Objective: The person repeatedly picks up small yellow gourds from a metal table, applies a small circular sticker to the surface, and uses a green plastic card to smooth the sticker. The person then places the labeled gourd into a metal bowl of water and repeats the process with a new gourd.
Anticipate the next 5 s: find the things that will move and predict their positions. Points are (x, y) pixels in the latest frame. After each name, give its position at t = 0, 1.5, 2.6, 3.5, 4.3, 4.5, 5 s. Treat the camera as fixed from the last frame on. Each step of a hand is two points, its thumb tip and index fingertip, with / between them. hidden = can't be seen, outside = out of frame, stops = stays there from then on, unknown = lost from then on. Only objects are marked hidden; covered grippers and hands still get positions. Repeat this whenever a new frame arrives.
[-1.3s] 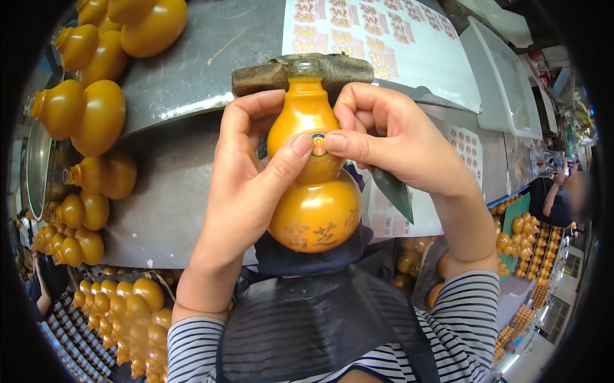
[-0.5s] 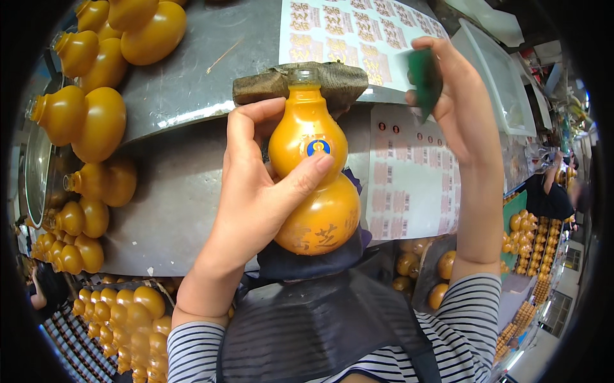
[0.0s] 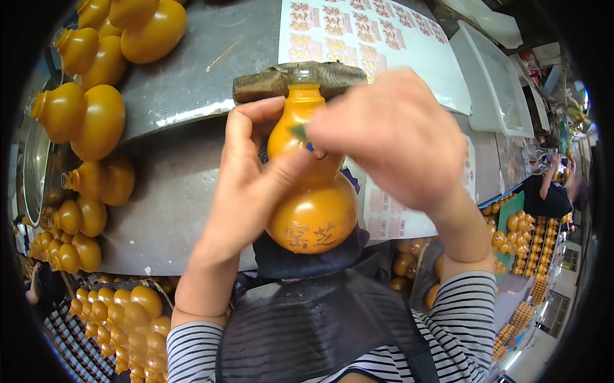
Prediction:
yellow gourd-shaped bottle: (309, 174) (415, 329) hidden hidden hidden hidden hidden
yellow gourd-shaped bottle: (83, 118) (83, 118) (83, 118) (23, 136) (55, 149) (54, 150) (49, 157)
green plastic card: (300, 131) (408, 339) hidden (477, 177) (474, 195) (473, 205) (458, 226)
left hand: (314, 143)/(284, 104) (285, 269)/(322, 193) (189, 51)/(153, 5) unknown
right hand: (335, 143)/(321, 124) (422, 322)/(433, 311) (500, 276)/(505, 273) (486, 148)/(489, 139) (484, 165)/(488, 156) (484, 175)/(488, 167) (462, 197)/(463, 194)

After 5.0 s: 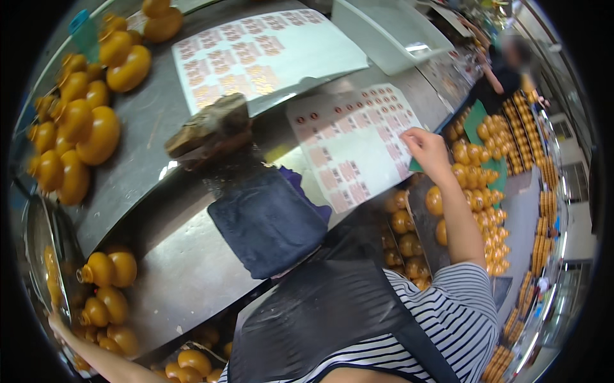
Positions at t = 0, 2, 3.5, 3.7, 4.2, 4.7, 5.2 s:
yellow gourd-shaped bottle: (52, 276) hidden (245, 194) stops
barcode label decal: hidden (361, 184) (274, 226) stops
right hand: (404, 139)/(404, 136) (369, 183)/(377, 186) (298, 242)/(277, 209) (296, 237)/(275, 206) (297, 231)/(276, 195) (298, 219)/(280, 192) (295, 242)/(275, 209)

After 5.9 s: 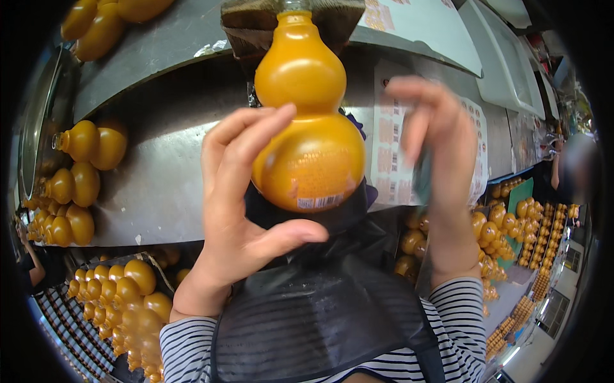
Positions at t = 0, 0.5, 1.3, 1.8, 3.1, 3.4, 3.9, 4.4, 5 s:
green plastic card: (422, 177) (354, 116) (376, 184) (385, 142) (374, 112) (347, 208) (376, 141) (321, 217) (386, 126)
barcode label decal: (319, 179) (320, 182) (317, 173) (321, 168) (319, 174) (320, 169) (314, 169) (318, 162) (327, 150)
left hand: (332, 228)/(283, 117) (351, 208)/(263, 92) (322, 191)/(281, 120) (323, 192)/(279, 120) (305, 181)/(282, 121) (301, 178)/(280, 115) (298, 175)/(276, 116) (279, 157)/(285, 115) (325, 154)/(260, 67)
right hand: (410, 130)/(391, 91) (347, 143)/(346, 87) (374, 183)/(414, 155) (378, 138)/(403, 100) (361, 115)/(369, 81) (350, 232)/(353, 238) (366, 145)/(384, 125) (323, 226)/(318, 231) (362, 120)/(382, 110)

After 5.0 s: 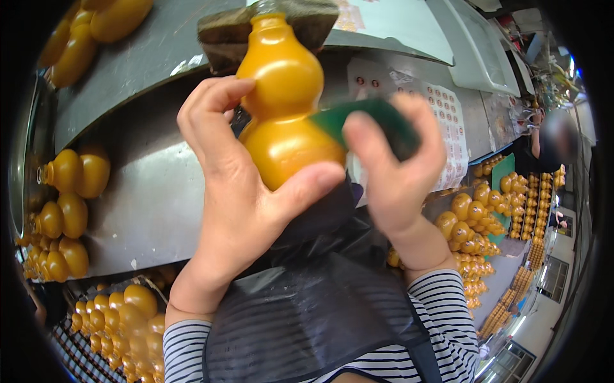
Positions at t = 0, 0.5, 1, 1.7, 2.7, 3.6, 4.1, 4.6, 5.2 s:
yellow gourd-shaped bottle: (285, 115) (263, 128) (270, 121) (285, 112) (288, 127) (292, 118) (288, 129) (284, 115) (285, 115)
green plastic card: (365, 127) (426, 144) hidden hidden hidden (343, 190) (300, 215) (378, 192) (378, 184)
gold Chinese character decal: hidden (339, 17) (353, 33) (308, 161) (296, 158) (296, 146) (303, 158) (302, 156) (303, 164)
left hand: (311, 163)/(236, 83) (270, 204)/(233, 144) (284, 197)/(292, 145) (284, 193)/(262, 121) (289, 194)/(289, 145) (291, 191)/(278, 137) (253, 201)/(282, 140) (281, 149)/(241, 69) (282, 147)/(232, 67)
right hand: (342, 124)/(359, 112) (419, 106)/(413, 116) (364, 58)/(368, 38) (336, 206)/(330, 200) (323, 189)/(320, 140) (347, 183)/(368, 169) (299, 243)/(297, 247) (347, 132)/(339, 109) (325, 128)/(322, 111)

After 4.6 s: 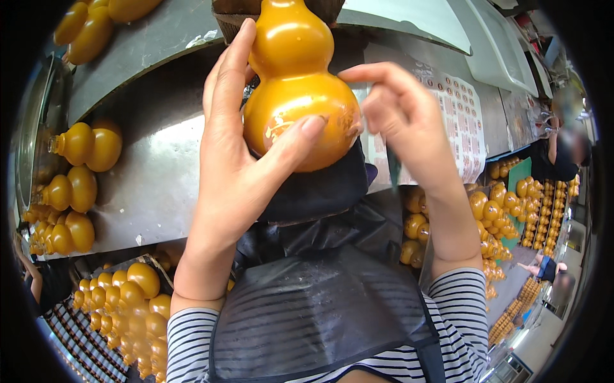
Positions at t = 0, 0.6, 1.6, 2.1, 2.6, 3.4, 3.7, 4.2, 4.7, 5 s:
yellow gourd-shaped bottle: (296, 79) (298, 78) (302, 77) (301, 77) (300, 82) (275, 84) (277, 87) (297, 79) (307, 67) (298, 72)
green plastic card: (393, 168) (393, 159) (373, 124) (375, 134) (354, 78) (300, 68) (297, 186) (296, 191) (330, 172) (380, 107)
left hand: (292, 112)/(256, 35) (291, 106)/(247, 35) (310, 102)/(252, 29) (321, 106)/(255, 30) (290, 100)/(248, 27) (194, 104)/(247, 51) (189, 123)/(255, 55) (218, 142)/(254, 60) (245, 209)/(250, 63) (152, 185)/(254, 60)
right hand: (361, 99)/(355, 81) (338, 95)/(337, 85) (379, 105)/(373, 74) (376, 113)/(381, 82) (340, 86)/(350, 46) (301, 84)/(268, 58) (300, 211)/(280, 212) (303, 203)/(300, 205) (330, 166)/(343, 151) (358, 108)/(366, 95)

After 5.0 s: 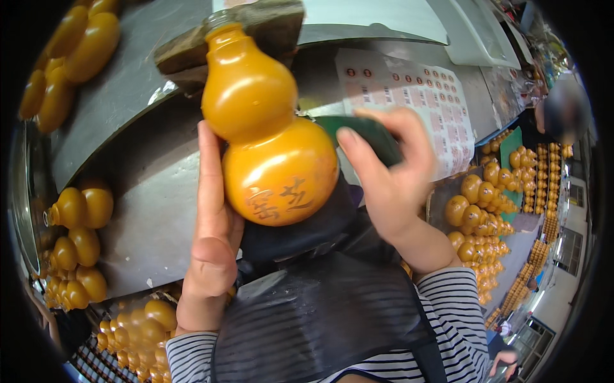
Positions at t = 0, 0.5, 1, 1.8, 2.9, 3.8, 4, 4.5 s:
yellow gourd-shaped bottle: (265, 132) (270, 126) (242, 151) (266, 132) stops
green plastic card: (360, 139) (351, 135) (422, 123) (418, 125) (365, 138) (356, 1) (261, 34) (248, 34)
gold Chinese character decal: (291, 194) (293, 189) (272, 212) (295, 195) stops
small round blue sticker: hidden hidden (392, 74) hidden (286, 107) (288, 101) stops
left hand: (159, 289)/(220, 112) (192, 212)/(200, 94) (157, 141)/(179, 110) (240, 112)/(221, 76) (249, 93)/(217, 66) (283, 97)/(224, 69) (286, 99)/(225, 68) (268, 95)/(223, 69)
right hand: (337, 144)/(343, 128) (337, 129)/(340, 101) (408, 90)/(402, 84) (390, 82)/(396, 81) (263, 90)/(297, 84) outside (259, 46)/(199, 16) (257, 50)/(217, 27)

